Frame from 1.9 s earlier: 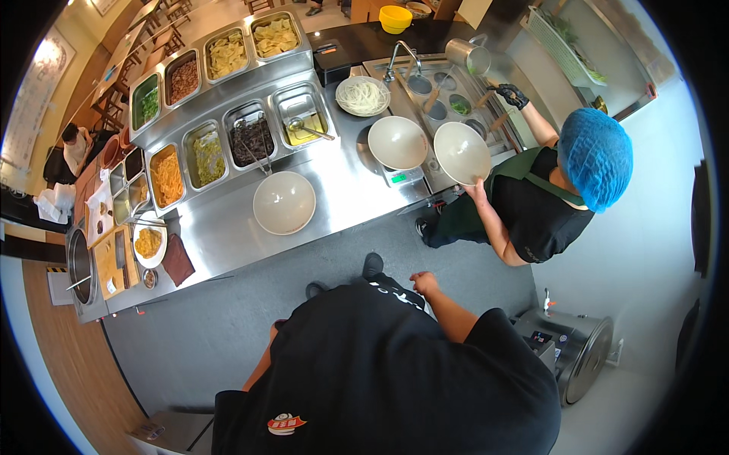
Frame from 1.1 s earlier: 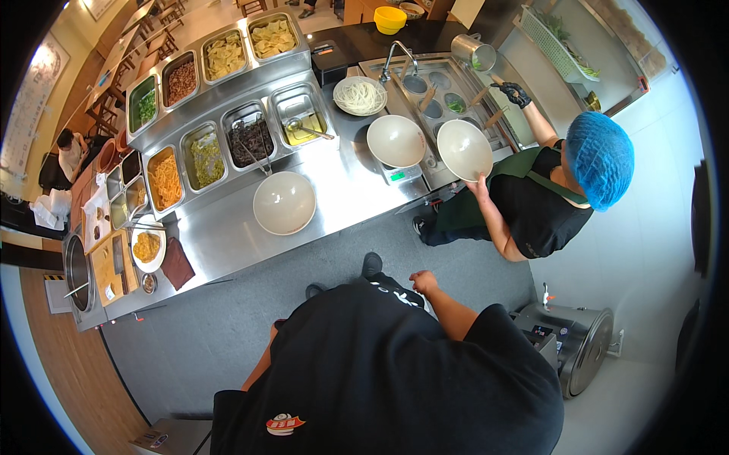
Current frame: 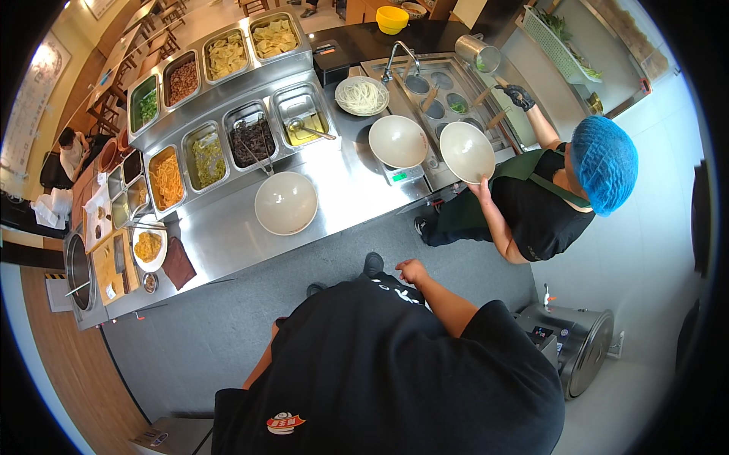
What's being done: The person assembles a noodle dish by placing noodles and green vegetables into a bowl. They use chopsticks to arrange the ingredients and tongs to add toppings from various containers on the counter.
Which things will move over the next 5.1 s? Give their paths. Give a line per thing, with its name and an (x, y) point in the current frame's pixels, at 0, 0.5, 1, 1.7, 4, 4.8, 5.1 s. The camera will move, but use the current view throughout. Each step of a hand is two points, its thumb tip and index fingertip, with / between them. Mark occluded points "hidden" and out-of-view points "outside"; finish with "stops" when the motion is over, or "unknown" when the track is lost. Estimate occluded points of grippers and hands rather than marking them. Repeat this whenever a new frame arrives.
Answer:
right hand: (396, 267)/(395, 270) (403, 275)/(404, 279) (376, 172)/(377, 166) (418, 283)/(421, 284) (414, 272)/(410, 274) (411, 276)/(408, 278) (412, 278)/(409, 280)

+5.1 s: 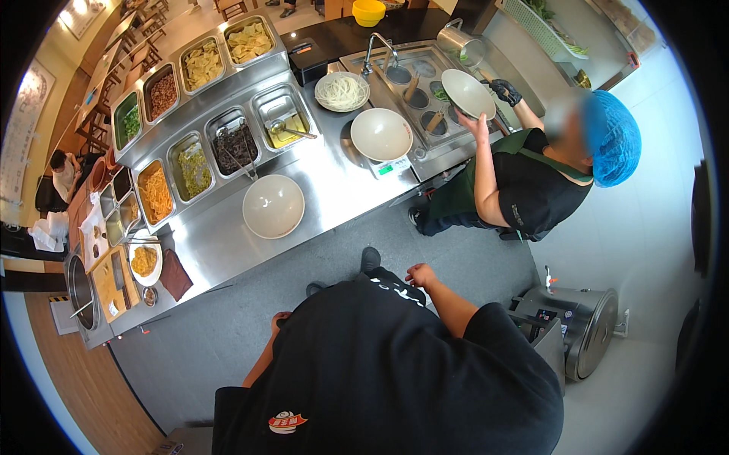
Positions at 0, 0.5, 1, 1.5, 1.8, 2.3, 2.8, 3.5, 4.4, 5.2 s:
beige bowl for noodles and greens: (468, 94) (468, 94) (468, 94) (468, 94) (468, 94) (409, 158) (387, 174) (284, 212) (198, 221) (191, 144)
empty beige bowl: (273, 206) (273, 206) (273, 206) (273, 206) (273, 206) (273, 206) (281, 201) (331, 177) stops
left hand: (286, 312)/(290, 312) (286, 312)/(290, 312) (287, 313)/(291, 313) (287, 313)/(292, 314) (285, 313)/(290, 314) (279, 273)/(276, 272) (278, 229)/(280, 227) (309, 271)/(311, 265) (255, 260)/(255, 252) (238, 239)/(239, 229)
right hand: (408, 270)/(405, 273) (407, 270)/(405, 272) (406, 268)/(404, 270) (407, 266)/(404, 268) (400, 250)/(399, 253) (396, 203)/(389, 202) (401, 234)/(394, 235) (328, 244)/(324, 249) (331, 134)/(334, 143) (310, 143)/(313, 145)

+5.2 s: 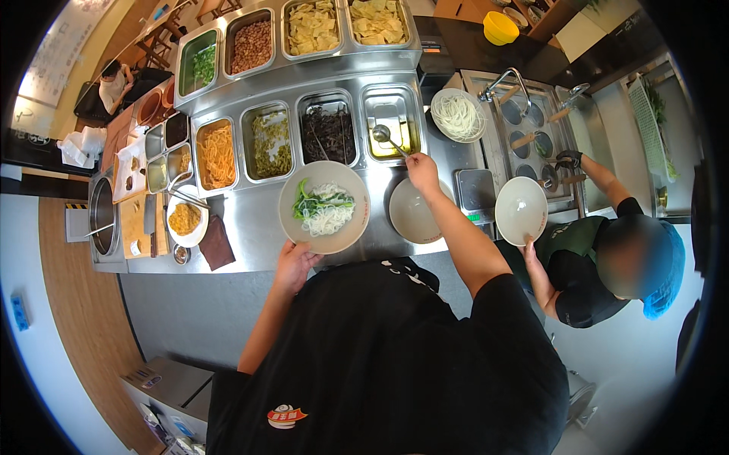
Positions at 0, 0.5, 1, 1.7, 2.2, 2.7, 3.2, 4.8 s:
beige bowl for noodles and greens: (323, 207) (334, 198) (342, 189) (363, 175) (368, 174) (339, 190) (300, 232) (293, 238)
small metal ladle: (394, 144) (403, 141) (409, 141) (385, 193) (392, 199) (419, 179) (401, 147) (401, 144)
pair of brown chopsticks: (188, 198) (188, 198) (188, 198) (188, 198) (188, 198) (188, 198) (188, 198) (223, 208)
left hand: (306, 243)/(308, 231) (313, 232)/(316, 222) (323, 221)/(324, 211) (342, 207)/(343, 197) (345, 208)/(347, 197) (315, 223)/(317, 212) (301, 252)/(300, 243) (218, 211)/(220, 213)
right hand: (408, 157)/(410, 160) (417, 156)/(416, 159) (424, 159)/(421, 163) (408, 229)/(409, 219) (418, 241)/(418, 232) (424, 201)/(424, 195) (413, 155)/(410, 161) (340, 256)/(338, 250)

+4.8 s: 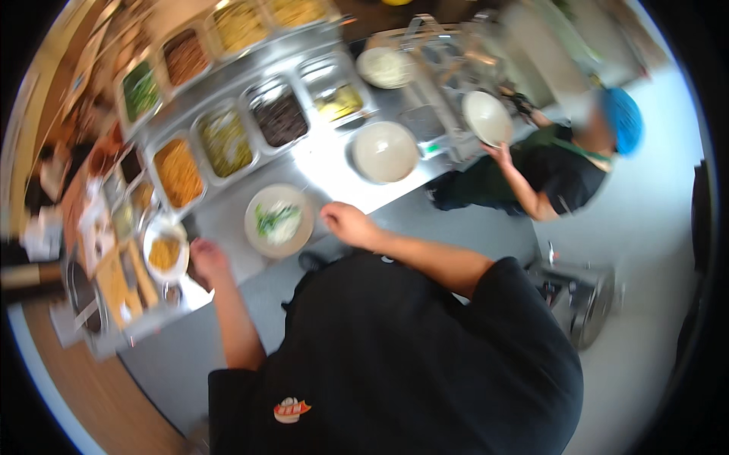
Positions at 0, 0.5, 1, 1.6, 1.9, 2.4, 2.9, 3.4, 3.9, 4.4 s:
beige bowl for noodles and greens: (279, 221) (279, 221) (280, 222) (284, 205) (287, 206) (286, 204) (292, 200) (291, 209) (285, 204) (294, 203)
pair of brown chopsticks: (196, 237) (279, 222) (278, 222) (310, 196) (322, 182) (322, 179) (334, 190) (323, 196) (319, 191) (337, 190)
left hand: (191, 248)/(194, 248) (307, 254)/(315, 264) (278, 251)/(277, 243) (276, 240)/(278, 230) (276, 239)/(279, 231) (275, 239)/(278, 229) (282, 237)/(283, 225) (279, 245)/(284, 235) (276, 241)/(279, 230) (282, 241)/(283, 228)
right hand: (326, 222)/(322, 218) (306, 245)/(303, 241) (298, 205)/(296, 208) (334, 168)/(329, 180) (341, 159)/(334, 170) (356, 144)/(346, 156) (366, 164)/(355, 172) (346, 170)/(339, 180) (346, 162)/(339, 171) (363, 170)/(354, 177)

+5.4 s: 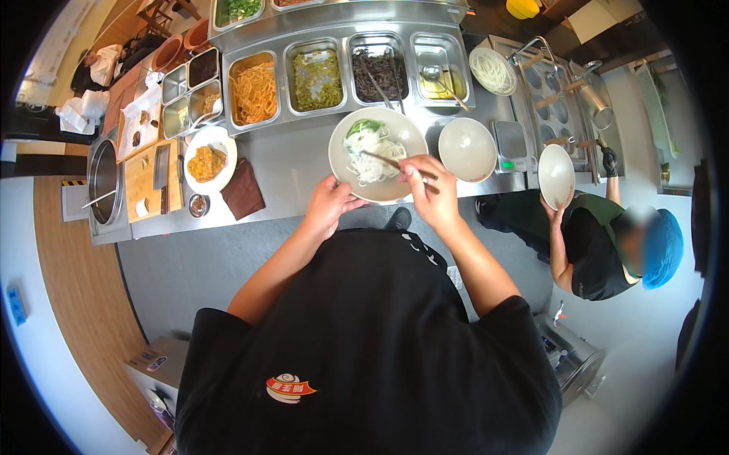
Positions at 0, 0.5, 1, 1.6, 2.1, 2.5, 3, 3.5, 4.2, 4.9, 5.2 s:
beige bowl for noodles and greens: (377, 155) (374, 157) (361, 152) (355, 152) (366, 158) (366, 169) (354, 156) (353, 150) (352, 152) (363, 164) (358, 163)
pair of brown chopsticks: (401, 168) (424, 147) (421, 159) (429, 159) (412, 150) (409, 151) (408, 166) (409, 176) (388, 186) (385, 178) (384, 178)
left hand: (349, 183)/(356, 175) (339, 186)/(346, 174) (336, 183)/(341, 175) (334, 185)/(341, 174) (340, 188)/(347, 180) (338, 197)/(345, 190) (331, 190)/(337, 180) (329, 188)/(334, 177) (328, 190)/(334, 179) (336, 196)/(343, 188) (336, 195)/(343, 189)
right hand: (411, 169)/(406, 169) (451, 131)/(436, 135) (447, 146)/(434, 150) (450, 157)/(438, 158) (425, 139)/(415, 146) (414, 142)/(407, 150) (418, 157)/(411, 158) (426, 167)/(418, 168) (404, 175)/(399, 174) (396, 175)/(392, 173) (393, 164)/(391, 164)

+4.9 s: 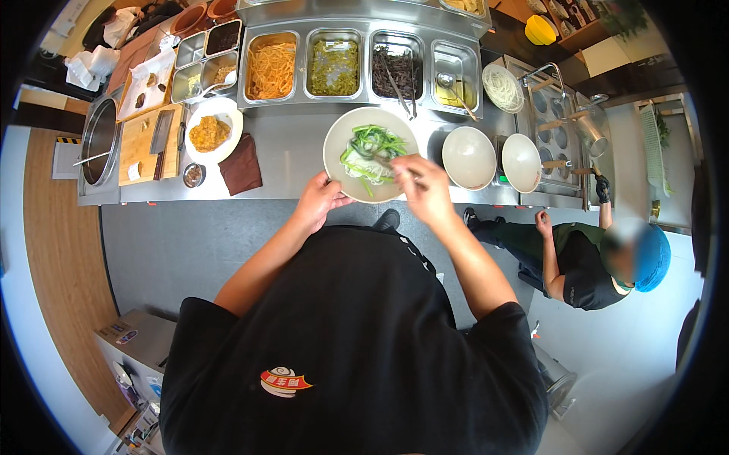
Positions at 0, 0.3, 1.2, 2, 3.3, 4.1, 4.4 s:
beige bowl for noodles and greens: (371, 155) (366, 154) (350, 154) (319, 146) (313, 147) stops
pair of brown chopsticks: (395, 168) (394, 168) (362, 145) (357, 151) (308, 170) (242, 147) (278, 171)
left hand: (341, 181)/(348, 176) (340, 181)/(347, 176) (319, 182)/(326, 176) (292, 178)/(298, 170) (302, 171)/(314, 179) (250, 152)/(252, 150) (280, 162)/(282, 160)
right hand: (407, 167)/(403, 164) (405, 156)/(402, 156) (367, 138)/(368, 137) (368, 150)/(364, 153) (316, 190)/(309, 175) (330, 214)/(328, 194) (324, 199)/(326, 198)

